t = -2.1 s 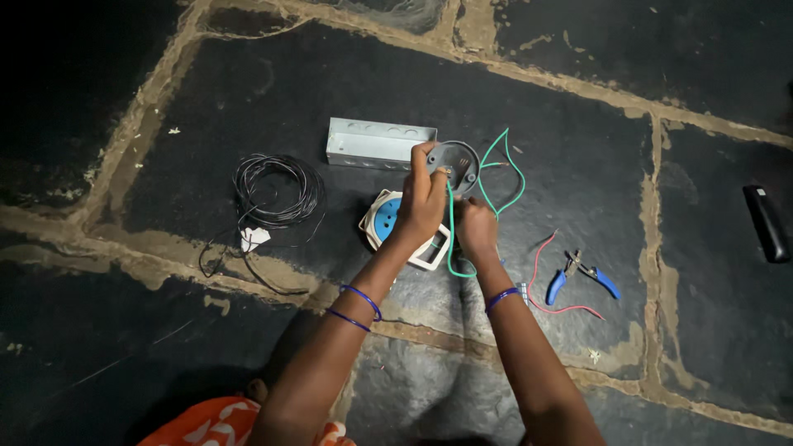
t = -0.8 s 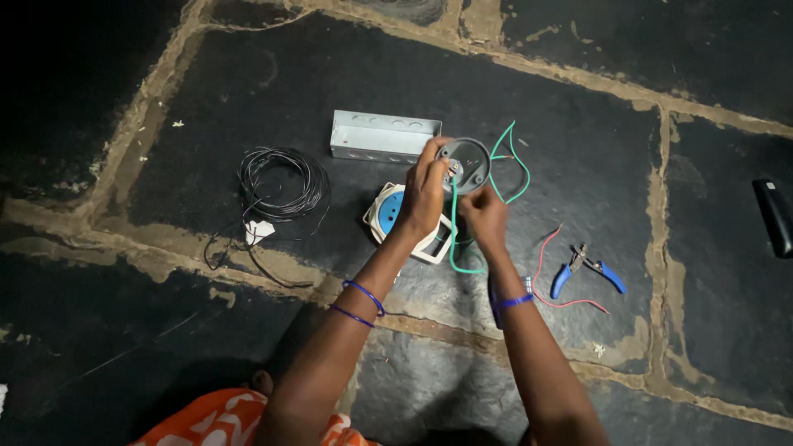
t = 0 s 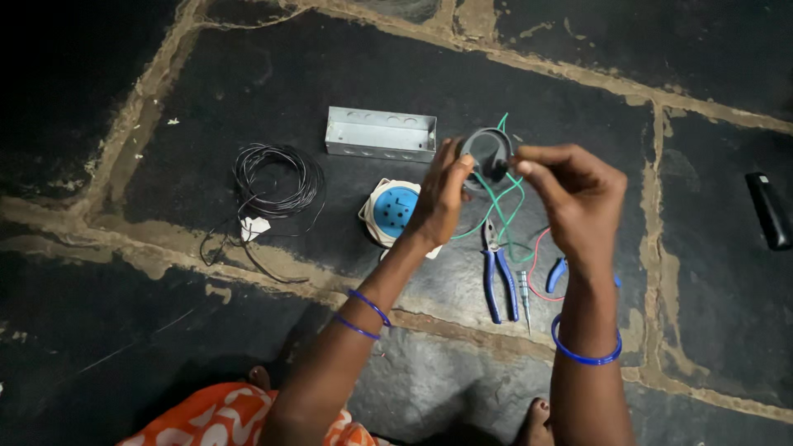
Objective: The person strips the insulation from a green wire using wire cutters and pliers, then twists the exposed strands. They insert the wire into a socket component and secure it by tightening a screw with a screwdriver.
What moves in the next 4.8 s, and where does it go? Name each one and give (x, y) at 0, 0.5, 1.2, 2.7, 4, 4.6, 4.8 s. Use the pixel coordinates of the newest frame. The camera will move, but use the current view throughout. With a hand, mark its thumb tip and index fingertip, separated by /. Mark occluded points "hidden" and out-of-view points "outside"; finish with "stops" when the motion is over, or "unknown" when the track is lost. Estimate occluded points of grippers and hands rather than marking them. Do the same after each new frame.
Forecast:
round grey socket holder: (484, 155) (503, 154) (518, 159) (516, 153) (517, 156) (511, 162) (516, 163)
short green wire: (499, 213) (513, 226) (519, 227) hidden hidden (531, 247) (541, 252)
left hand: (464, 157)/(478, 144) (479, 169)/(489, 142) (498, 183)/(500, 145) (490, 174)/(494, 137) (489, 175)/(496, 139) (482, 163)/(493, 142) (488, 165)/(498, 145)
right hand: (523, 163)/(525, 152) (500, 183)/(506, 164) (507, 185)/(519, 167) (508, 180)/(518, 171) (508, 180)/(516, 171) (505, 205)/(497, 192) (515, 210)/(506, 192)

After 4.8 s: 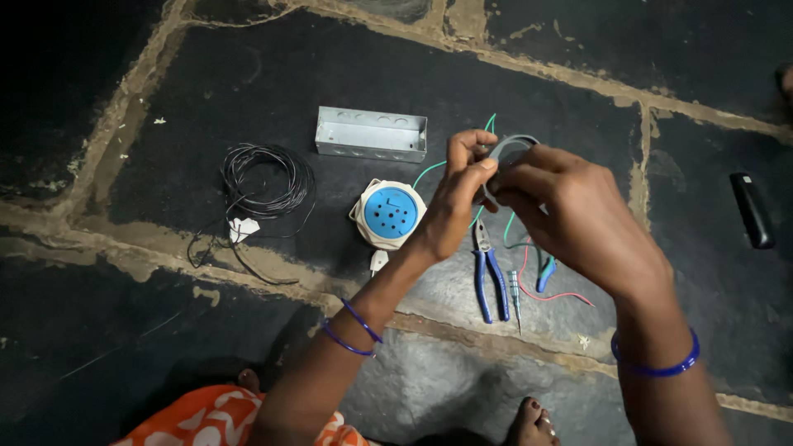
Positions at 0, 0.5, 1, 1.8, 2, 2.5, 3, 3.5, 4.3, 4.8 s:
round grey socket holder: (511, 160) (510, 165) (512, 161) (506, 162) (510, 161) (524, 158) stops
short green wire: (535, 248) (528, 211) (521, 224) (537, 205) (524, 226) (539, 218) (534, 218) stops
left hand: (484, 161)/(493, 141) (485, 160)/(505, 146) (488, 159)/(505, 155) (492, 178)/(501, 151) (495, 176)/(503, 151) (498, 166)/(507, 144) (503, 167)/(507, 140) (502, 164)/(506, 137) (503, 168)/(505, 136) (504, 168)/(512, 136)
right hand: (511, 206)/(502, 188) (530, 198)/(527, 183) (534, 208)/(512, 191) (507, 206)/(513, 189) (511, 206)/(514, 194) (529, 186)/(525, 170) (529, 187)/(529, 172) (526, 187)/(526, 172) (521, 181)/(527, 170) (524, 179)/(530, 171)

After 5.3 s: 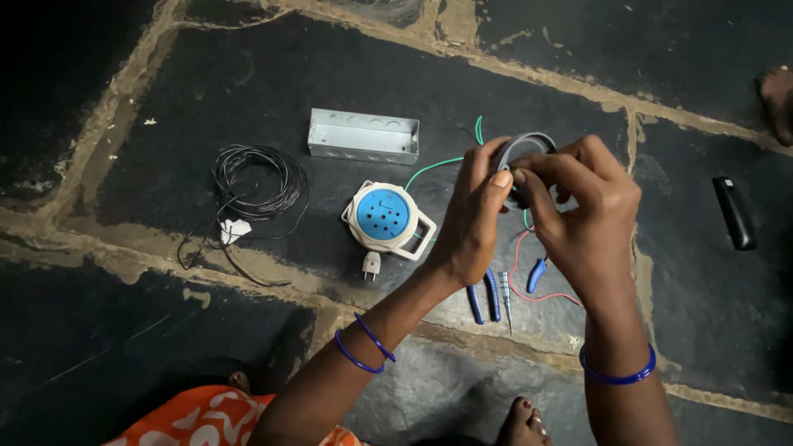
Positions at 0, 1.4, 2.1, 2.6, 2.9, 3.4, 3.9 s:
round grey socket holder: (525, 161) (493, 182) (417, 141) (424, 145) (440, 173) (463, 187) (470, 186)
short green wire: (527, 219) (525, 240) (464, 206) (463, 207) (465, 231) (483, 242) (488, 241)
small tester screwdriver: (506, 295) (506, 295) (506, 295) (566, 244) (607, 209) (542, 178) (534, 170)
short red wire: (522, 295) (522, 295) (522, 295) (542, 287) (521, 290) stops
left hand: (499, 174)/(512, 143) (463, 175)/(486, 160) (386, 132)/(417, 137) (397, 138)/(424, 148) (410, 160)/(421, 154) (438, 168)/(462, 174) (440, 168)/(460, 166)
right hand: (520, 170)/(524, 161) (612, 181)/(602, 197) (498, 277)/(516, 284) (511, 258)/(526, 244) (618, 198)/(641, 177) (537, 167)/(564, 144) (529, 162)/(557, 145)

